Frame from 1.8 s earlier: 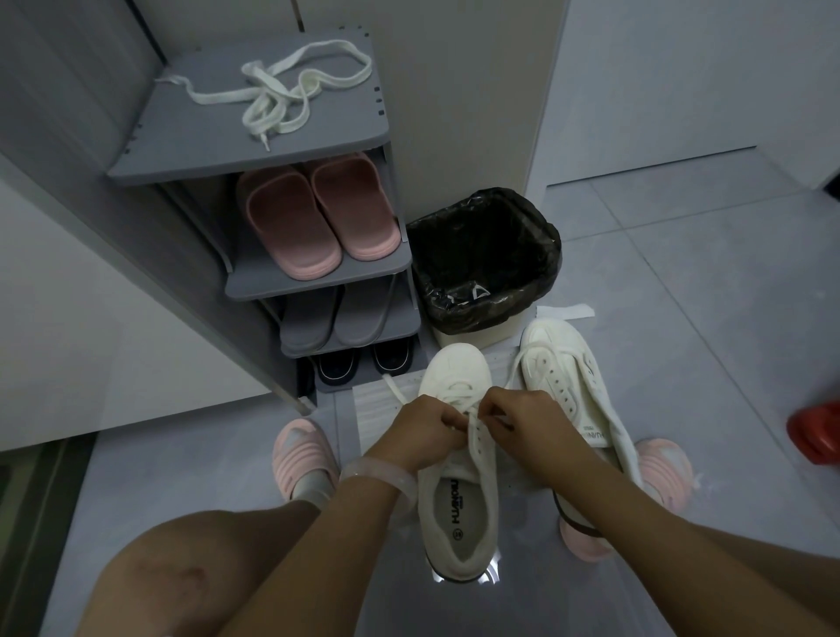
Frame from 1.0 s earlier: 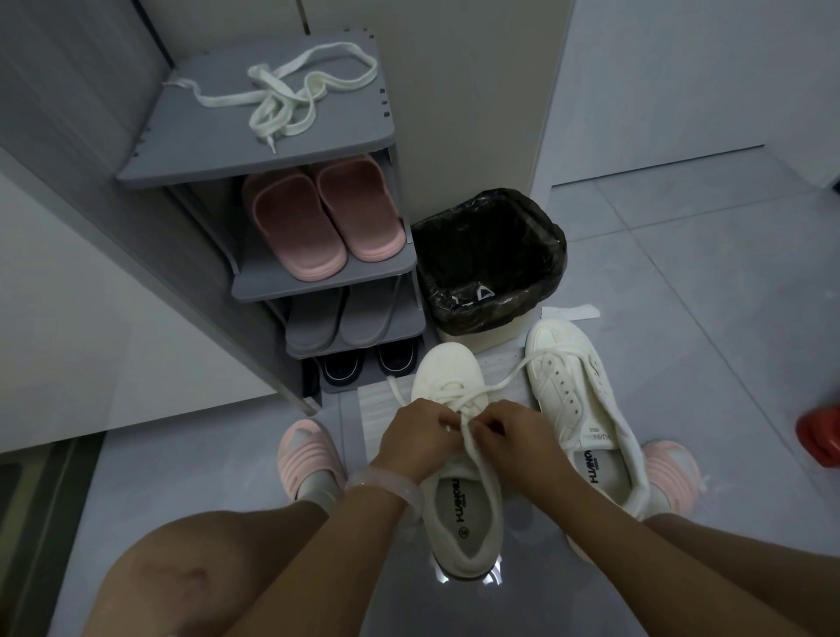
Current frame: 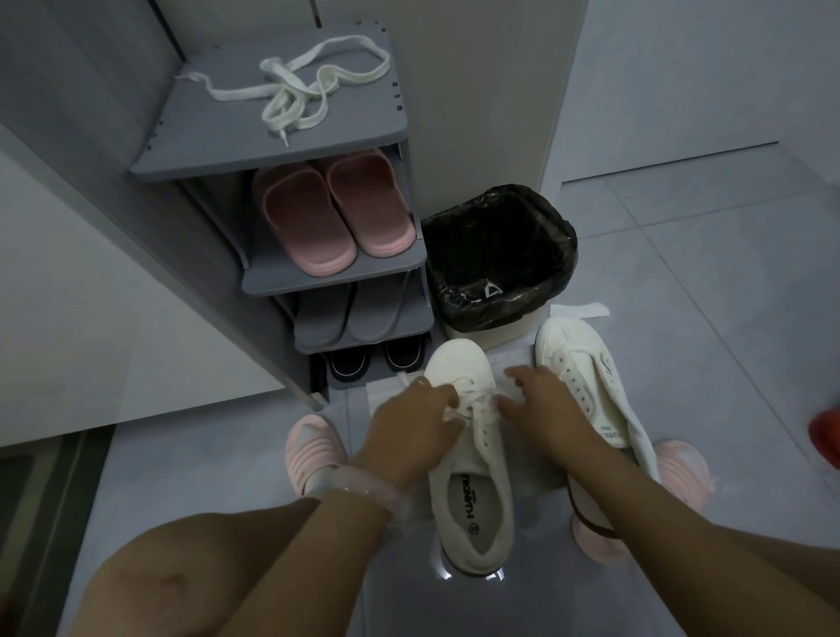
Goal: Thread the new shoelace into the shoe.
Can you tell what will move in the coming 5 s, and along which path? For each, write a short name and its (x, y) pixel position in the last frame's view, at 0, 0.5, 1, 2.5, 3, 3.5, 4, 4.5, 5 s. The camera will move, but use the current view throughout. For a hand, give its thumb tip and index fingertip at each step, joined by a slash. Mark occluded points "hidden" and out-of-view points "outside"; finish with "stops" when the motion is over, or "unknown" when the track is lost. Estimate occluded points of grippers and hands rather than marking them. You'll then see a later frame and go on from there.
white flat shoelace: (472, 399) (488, 402) (469, 401) (464, 411) (459, 344) (517, 401) (445, 375) (496, 355) (497, 369)
left hand: (459, 407)/(455, 393) (470, 409)/(468, 416) (463, 380)/(465, 398) (473, 430)/(462, 401) (428, 319)/(452, 294) (426, 413)/(429, 409) (451, 371)/(448, 368) (433, 405)/(420, 429) (433, 418)/(413, 432)
right hand: (498, 399)/(499, 385) (514, 374)/(503, 382) (458, 437)/(461, 380) (477, 406)/(481, 408) (464, 335)/(450, 361) (746, 231)/(721, 228) (448, 385)/(443, 385) (541, 293)/(513, 310) (530, 284)/(482, 312)

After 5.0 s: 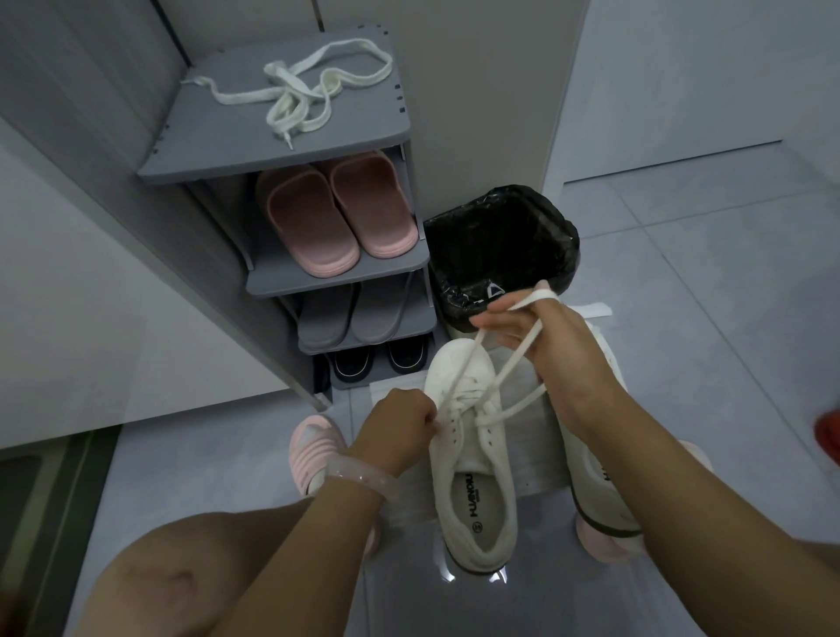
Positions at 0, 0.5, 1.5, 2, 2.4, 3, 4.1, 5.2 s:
white flat shoelace: (499, 368) (470, 392) (476, 385) (476, 386) (498, 388) (475, 413) (506, 383) (509, 353)
left hand: (436, 417)/(416, 431) (439, 401)/(433, 407) (439, 414)/(434, 417) (470, 415)/(448, 409) (454, 415)/(444, 411) (418, 382)/(414, 396) (454, 449)/(448, 458) (454, 352)/(449, 367)
right hand: (531, 282)/(484, 311) (509, 403)/(490, 381) (467, 417)/(455, 433) (458, 420)/(451, 421) (625, 285)/(620, 283) (529, 424)/(540, 443) (627, 273)/(620, 282) (616, 263)/(585, 268)

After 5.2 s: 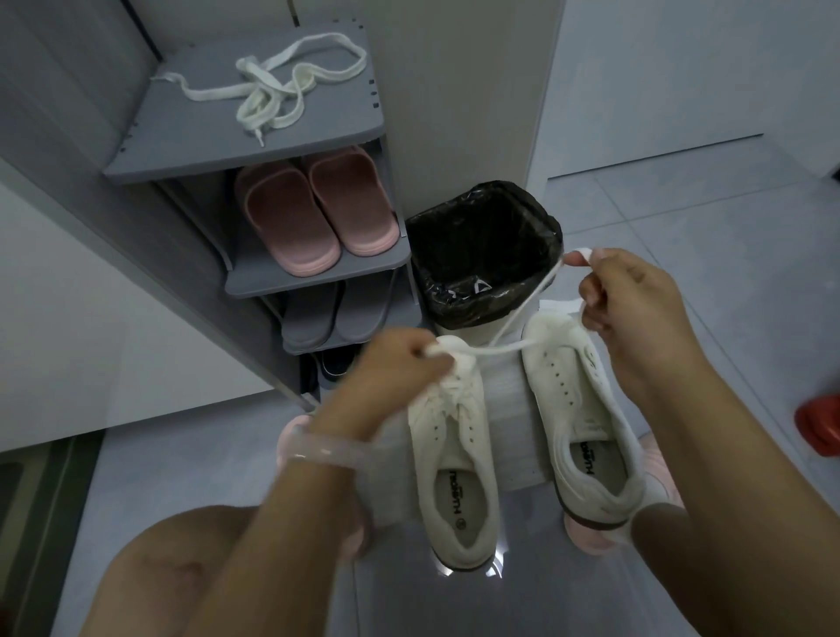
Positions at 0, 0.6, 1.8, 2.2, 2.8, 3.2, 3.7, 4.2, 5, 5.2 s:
white flat shoelace: (488, 349) (445, 406) (451, 399) stops
left hand: (435, 349)/(428, 365) (370, 392)/(390, 375) (469, 427)/(472, 424) (467, 423)/(465, 420) (468, 423)/(469, 426) (466, 421)/(470, 423) (464, 413)/(467, 419) (462, 423)/(458, 449) (472, 434)/(458, 448) (471, 436)/(458, 448)
right hand: (593, 257)/(562, 263) (502, 384)/(500, 388) (471, 422)/(472, 419) (486, 408)/(472, 387) (483, 415)/(470, 404) (484, 415)/(471, 396) (478, 414)/(471, 407) (475, 423)/(488, 437) stops

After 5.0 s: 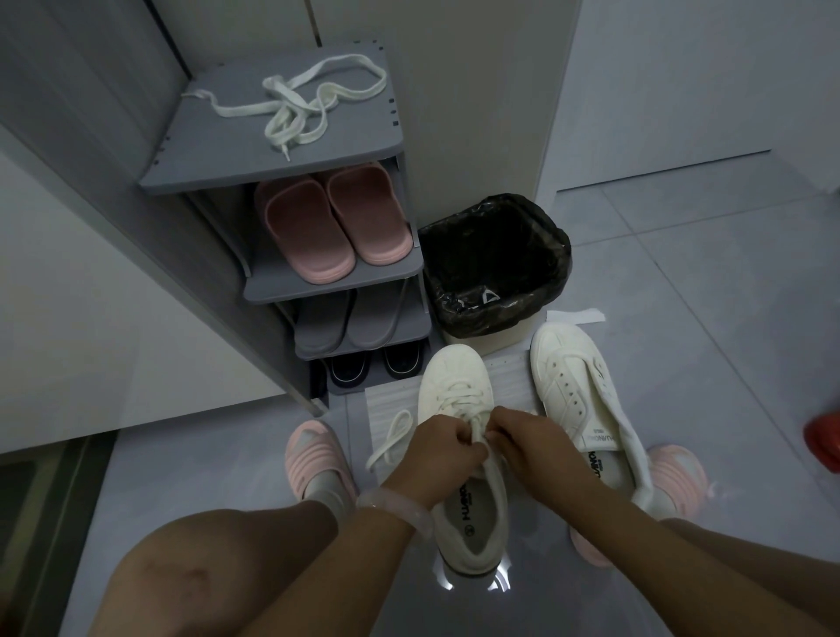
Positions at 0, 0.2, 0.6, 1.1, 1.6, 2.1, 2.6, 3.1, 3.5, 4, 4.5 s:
white flat shoelace: (466, 407) (465, 407) (474, 411) (468, 405) (466, 415) (467, 417) (476, 413) (480, 422) (474, 410) (477, 422) (469, 414)
left hand: (481, 441)/(468, 455) (480, 443)/(467, 455) (463, 433)/(465, 453) (457, 410)/(463, 421) (449, 409)/(436, 407) (461, 426)/(457, 429) (451, 430)/(448, 435) (451, 430)/(448, 434) (449, 428)/(447, 435) (450, 427)/(449, 436) (459, 426)/(456, 433)
right hand: (487, 426)/(495, 441) (485, 429)/(498, 445) (497, 507)/(489, 466) (474, 447)/(474, 437) (491, 419)/(493, 427) (471, 411)/(471, 415) (501, 379)/(495, 388) (505, 407)/(508, 409) (488, 392)/(482, 373) (529, 425)/(508, 414) (487, 430)/(474, 380)

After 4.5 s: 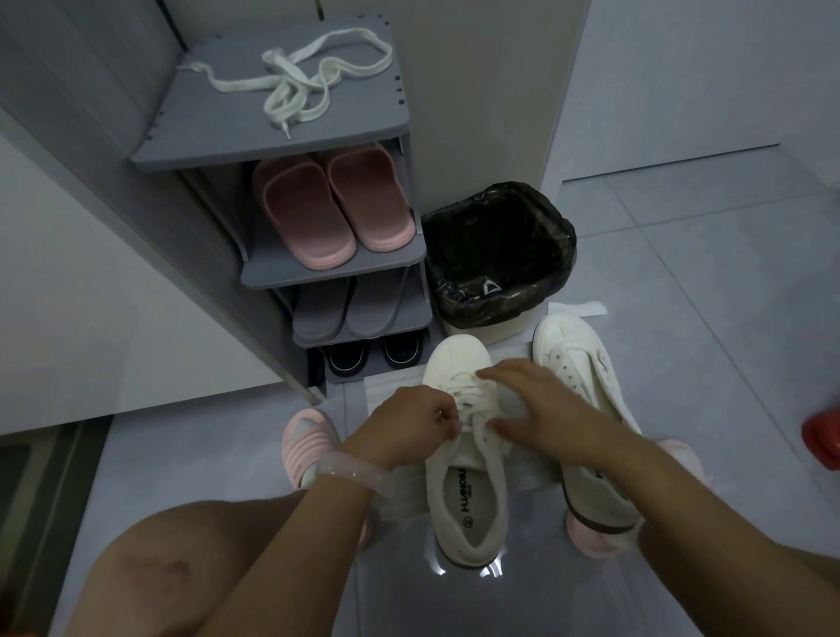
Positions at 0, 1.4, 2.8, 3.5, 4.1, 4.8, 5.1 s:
white flat shoelace: (470, 406) (503, 406) (458, 402) (482, 370) (465, 394) (472, 391) (474, 391)
left hand: (459, 417)/(456, 424) (445, 394)/(444, 371) (459, 412)/(446, 424) (439, 394)/(435, 421) (423, 416)/(433, 419) (446, 415)/(443, 419) (458, 423)/(445, 430)
right hand: (488, 421)/(475, 371) (596, 299)/(585, 314) (451, 438)/(433, 405) (523, 289)/(494, 300) (496, 364)/(481, 375) (462, 421)/(465, 428) (459, 435)/(463, 424)

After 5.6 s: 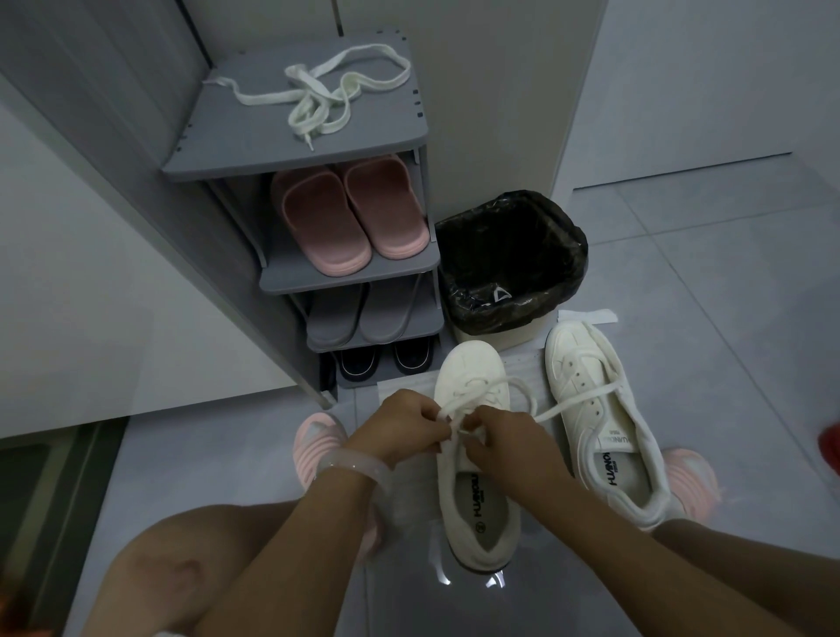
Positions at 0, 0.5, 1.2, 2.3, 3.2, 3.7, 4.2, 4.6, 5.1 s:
white flat shoelace: (480, 398) (504, 404) (485, 423) (542, 411) (468, 420) (483, 407) (485, 412) (482, 409) (468, 421)
left hand: (447, 430)/(454, 430) (451, 426)/(451, 410) (430, 399)/(435, 394) (511, 427)/(512, 415) (371, 365)/(351, 387) (470, 439)/(477, 449) (493, 446)/(500, 443) (484, 433)/(485, 437) (411, 350)/(421, 363)
right hand: (463, 424)/(460, 408) (664, 299)/(658, 298) (536, 454)/(538, 462) (636, 296)/(627, 318) (525, 428)/(520, 438) (511, 428)/(498, 417) (505, 435)/(509, 439) (492, 450)/(489, 441) (499, 412)/(510, 408)

